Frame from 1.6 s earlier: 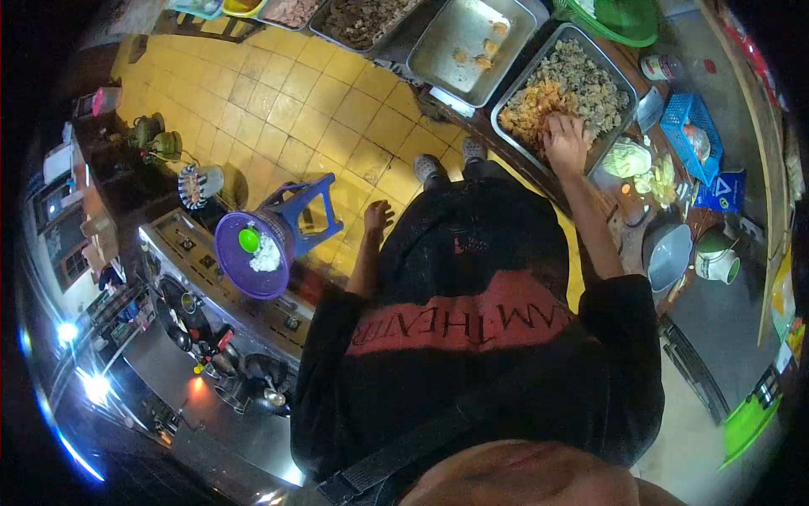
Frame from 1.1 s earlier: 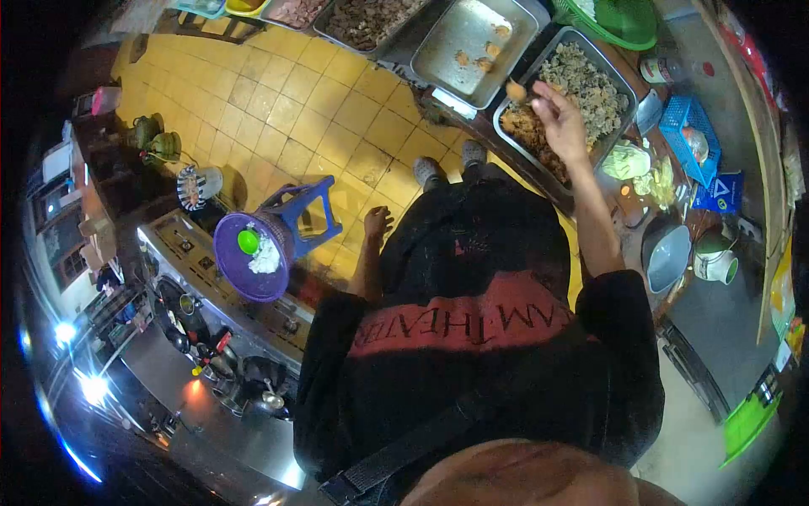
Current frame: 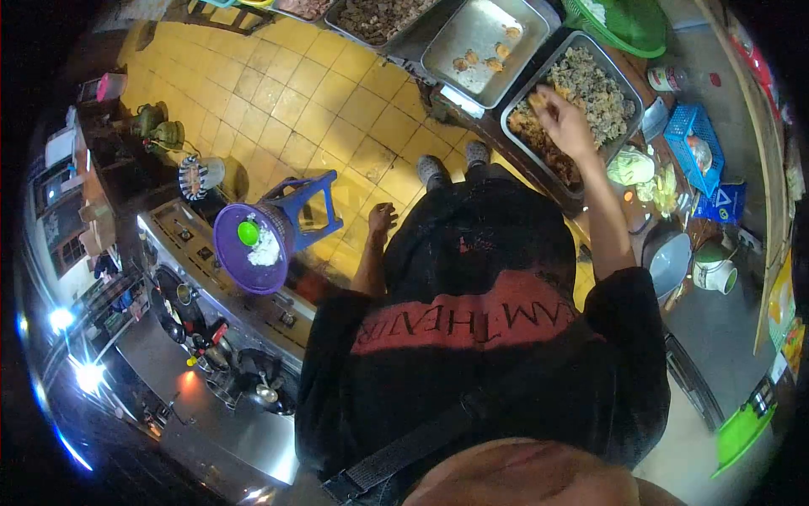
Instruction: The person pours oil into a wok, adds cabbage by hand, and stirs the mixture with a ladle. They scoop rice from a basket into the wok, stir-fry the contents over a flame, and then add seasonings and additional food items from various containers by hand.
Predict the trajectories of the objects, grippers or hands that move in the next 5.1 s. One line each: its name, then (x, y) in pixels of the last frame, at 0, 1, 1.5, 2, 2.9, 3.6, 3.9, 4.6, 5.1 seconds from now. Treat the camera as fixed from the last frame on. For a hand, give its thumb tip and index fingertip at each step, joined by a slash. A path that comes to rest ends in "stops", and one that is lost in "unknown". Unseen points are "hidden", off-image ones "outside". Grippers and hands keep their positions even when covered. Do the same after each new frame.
orange fried food piece: hidden (535, 113) (493, 69) (493, 69) (493, 69) hidden hidden hidden hidden
left hand: (391, 199)/(391, 199) (393, 197)/(394, 198) (393, 203)/(392, 203) (390, 191)/(388, 191) (404, 193)/(405, 194) (402, 203)/(403, 204) stops
right hand: (540, 109)/(539, 90) (544, 111)/(538, 108) (558, 125)/(558, 109) (597, 104)/(592, 80) (593, 92)/(592, 84) (599, 93)/(593, 83) (606, 98)/(600, 86) (616, 107)/(608, 86) (617, 110)/(607, 101)

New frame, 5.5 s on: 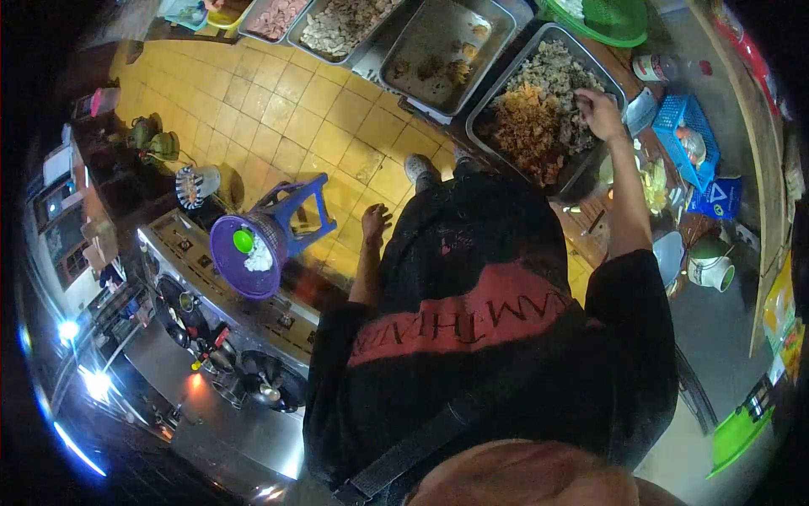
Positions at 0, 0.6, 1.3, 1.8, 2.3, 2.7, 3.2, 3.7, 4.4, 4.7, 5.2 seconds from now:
grey meatball piece: hidden hidden hidden hidden hidden hidden (568, 112) (517, 61) hidden hidden hidden
right hand: (583, 103)/(578, 88) (558, 75)/(552, 56) (575, 134)/(568, 127) (562, 94)/(554, 88) (569, 137)/(570, 131) (564, 124)/(566, 122) (572, 128)/(568, 118) (562, 84)/(555, 76) (540, 88)/(531, 80) (579, 93)/(578, 83) (585, 93)/(575, 79)

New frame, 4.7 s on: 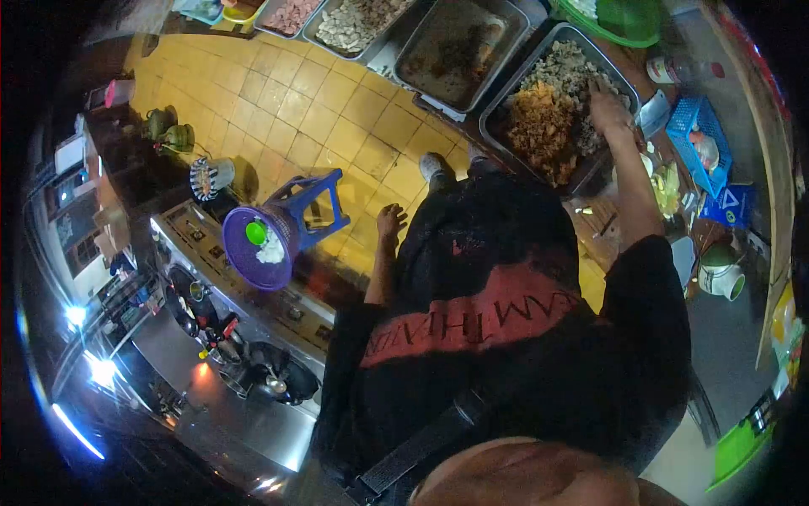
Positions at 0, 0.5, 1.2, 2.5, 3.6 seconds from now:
left hand: (396, 200)/(397, 200) (398, 206)/(399, 206) (405, 207)/(404, 206) (396, 201)/(397, 200) (392, 220)/(393, 219)
right hand: (592, 93)/(592, 84) (598, 93)/(589, 79) (501, 57)/(491, 33) (586, 57)/(590, 45) (505, 58)/(518, 49)

